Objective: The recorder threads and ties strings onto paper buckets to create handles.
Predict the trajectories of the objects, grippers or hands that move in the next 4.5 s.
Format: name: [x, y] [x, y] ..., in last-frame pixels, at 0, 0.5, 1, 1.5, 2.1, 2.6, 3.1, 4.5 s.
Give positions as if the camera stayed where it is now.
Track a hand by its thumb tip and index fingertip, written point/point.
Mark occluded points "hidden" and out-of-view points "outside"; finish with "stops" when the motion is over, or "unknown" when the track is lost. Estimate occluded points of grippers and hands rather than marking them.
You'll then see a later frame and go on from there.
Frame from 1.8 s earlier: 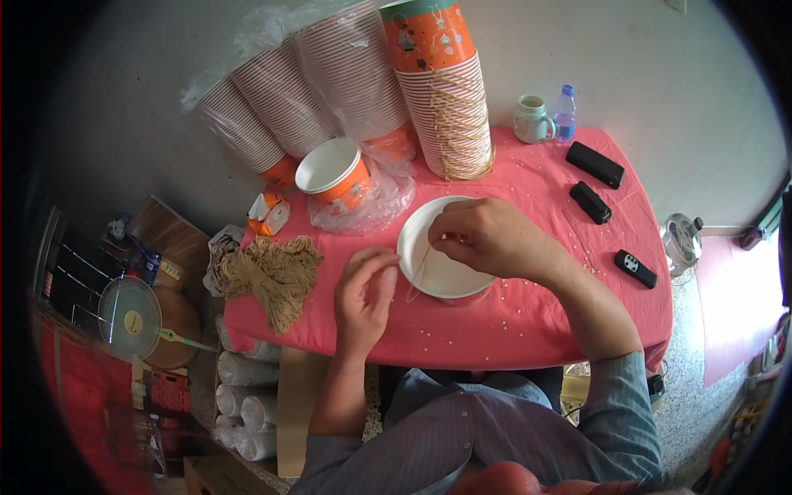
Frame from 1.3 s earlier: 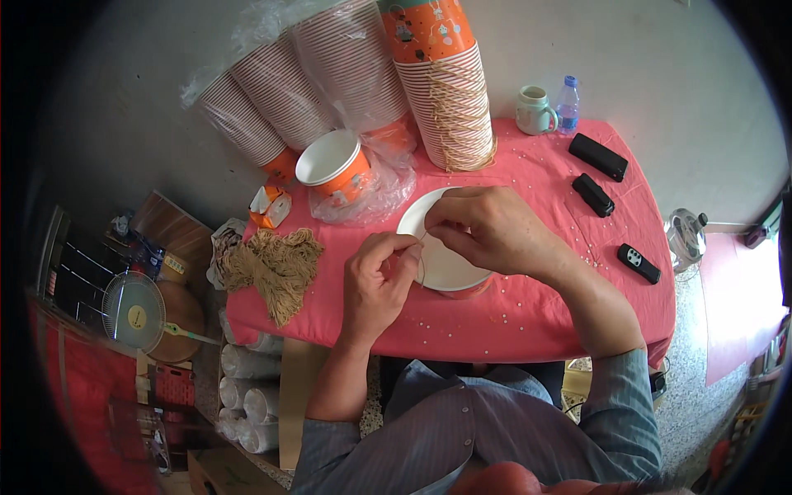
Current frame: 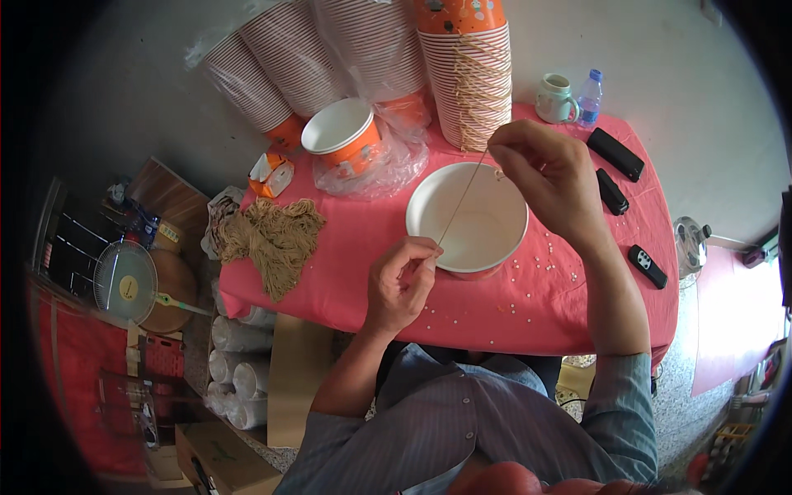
orange paper bucket: [467, 220] [467, 220] [467, 220] [467, 220] [467, 220] [443, 180] [444, 181] outside
tan twine string: [463, 198] [467, 199] [478, 191] [471, 213] [475, 208] [455, 211] [437, 147] outside
left hand: [430, 259]/[434, 256] [434, 258]/[436, 253] [444, 256]/[446, 244] [457, 243]/[458, 232] [450, 238]/[455, 230] [423, 216]/[431, 217] [385, 154]/[382, 157] [406, 163]/[404, 148]
right hand: [502, 153]/[499, 145] [501, 150]/[496, 147] [511, 134]/[507, 129] [485, 208]/[475, 193] [500, 180]/[494, 170] [526, 192]/[521, 178] [503, 208]/[502, 181] outside

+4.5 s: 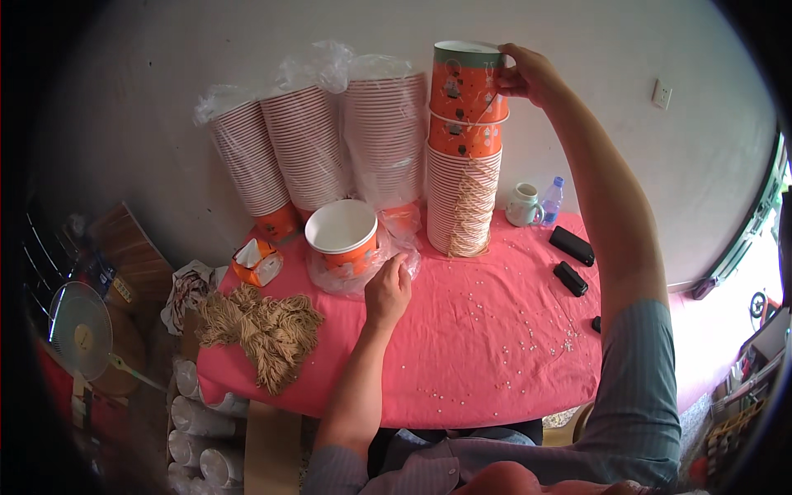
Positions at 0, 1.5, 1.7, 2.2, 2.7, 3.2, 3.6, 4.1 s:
orange paper bucket: [468, 83] [464, 115] stops
tan twine string: [488, 109] [478, 140] [479, 141] hidden hidden hidden hidden hidden
right hand: [499, 45]/[498, 56] [490, 79]/[487, 93] [498, 80]/[497, 90] [486, 450]/[476, 449] [507, 454]/[493, 468] [500, 439]/[502, 459] [497, 459]/[486, 466] [512, 451]/[499, 457]

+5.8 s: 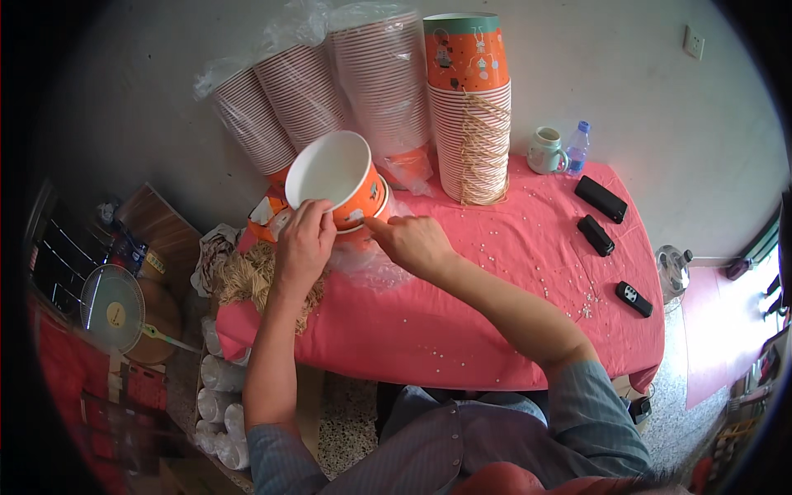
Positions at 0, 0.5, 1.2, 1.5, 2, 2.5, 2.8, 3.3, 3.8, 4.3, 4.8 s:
orange paper bucket: [335, 181] [283, 178] [438, 252] [434, 252] [436, 250] [440, 238] stops
short stack of orange paper buckets: [365, 225] [362, 175] [345, 190] stops
clear plastic bag: [371, 262] [368, 238] [357, 247] stops
tan twine string: hidden hidden hidden hidden hidden hidden hidden [270, 249] [391, 240] [411, 240] [380, 300]
left hand: [329, 215]/[329, 205] [262, 250]/[256, 234] [429, 300]/[434, 284] [370, 306]/[366, 290] [263, 266]/[263, 262] [260, 251]/[259, 252] [276, 252]/[274, 252] [262, 218]/[264, 221] [360, 218]/[357, 213] [344, 229]/[347, 226] [361, 308]/[364, 304]
right hand: [385, 239]/[376, 220] [365, 196]/[365, 187] [481, 208]/[478, 196] [450, 255]/[451, 243] [448, 282]/[449, 274] [456, 273]/[456, 261] [456, 276]/[456, 263] [462, 273]/[460, 268] [456, 247]/[450, 234] [471, 260]/[468, 258] [500, 234]/[497, 235]

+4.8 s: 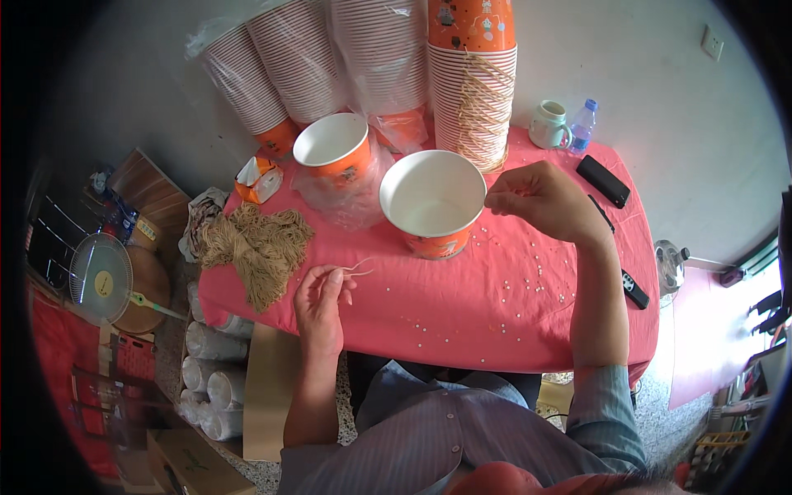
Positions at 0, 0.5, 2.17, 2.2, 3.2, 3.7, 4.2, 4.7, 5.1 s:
orange paper bucket: [433, 203] [433, 203] [433, 203] [433, 203] [384, 217] stops
tan twine string: [360, 266] [398, 274] [418, 238] [418, 237] [417, 215] [419, 215] [422, 215] stops
left hand: [340, 274]/[343, 270] [389, 275]/[391, 270] [399, 242]/[396, 221] [401, 237]/[399, 215] [394, 232]/[389, 220] [400, 234]/[394, 219] [406, 234]/[402, 208] [421, 222]/[417, 198] [422, 212]/[417, 209]
right hand: [492, 201]/[489, 202] [411, 283]/[410, 273] [434, 242]/[431, 240] [436, 239]/[433, 238] [431, 218]/[432, 215] [435, 218]/[435, 214] stops

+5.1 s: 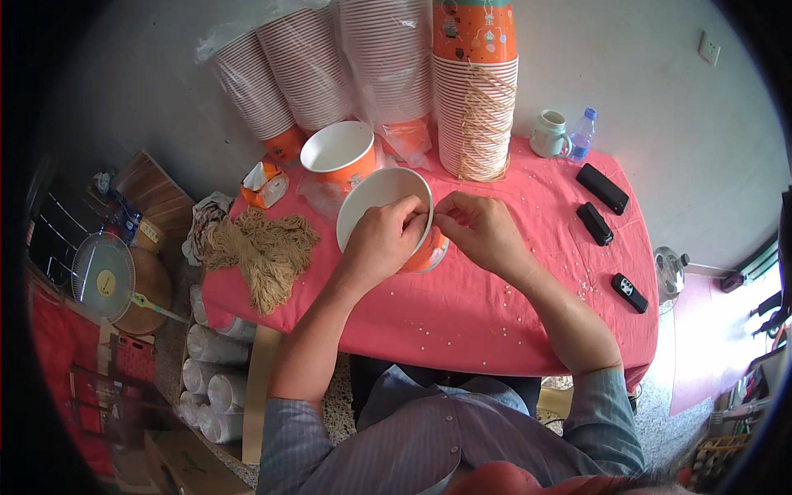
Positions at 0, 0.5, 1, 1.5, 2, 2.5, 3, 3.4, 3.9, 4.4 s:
orange paper bucket: [391, 219] [381, 210] [375, 207] stops
tan twine string: [431, 215] [424, 227] [414, 244] [411, 242] [406, 245] [414, 250] [445, 265] [443, 264] [405, 261] [413, 251]
left hand: [427, 216]/[422, 214] [426, 254]/[428, 242] [417, 260]/[414, 252] [411, 250]/[411, 244] [397, 241]/[404, 239] [406, 241]/[413, 238] [400, 240]/[408, 239] [400, 242]/[401, 238] [393, 245]/[396, 243] [395, 251]/[402, 246]
right hand: [440, 220]/[441, 214] [438, 231]/[433, 227] [427, 250]/[420, 251] [418, 262]/[420, 265] [431, 246]/[431, 243] [433, 258]/[432, 256] [419, 365]/[394, 363] [485, 480]/[452, 481] [424, 272]/[427, 263] [426, 242]/[422, 242]

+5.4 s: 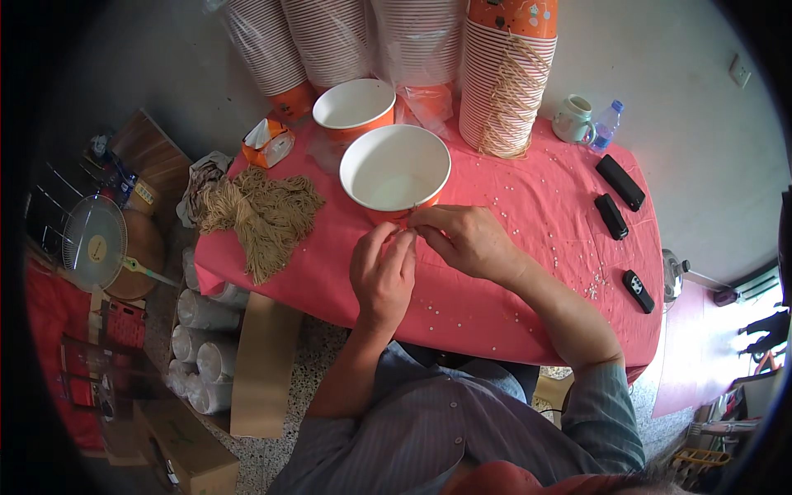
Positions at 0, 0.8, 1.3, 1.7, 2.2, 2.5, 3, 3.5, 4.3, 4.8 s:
tan twine string: [412, 223] [413, 218] [414, 220] [417, 227] [415, 230] [415, 228] [426, 229] [429, 225] [436, 235] [431, 240]
left hand: [410, 238]/[409, 228] [411, 233]/[408, 228] [413, 235]/[410, 228] [409, 233]/[410, 233] [408, 236]/[415, 237] [408, 235]/[416, 237] [418, 242]/[426, 241] [432, 228]/[439, 230] [430, 230]/[440, 235] [430, 234]/[437, 242]
right hand: [423, 230]/[418, 221] [428, 228]/[417, 219] [427, 231]/[419, 222] [439, 227]/[430, 219] [428, 248]/[426, 233] [431, 246]/[428, 235] [444, 239]/[440, 234] [442, 246]/[439, 240] [451, 241]/[451, 237] [427, 223]/[432, 221]

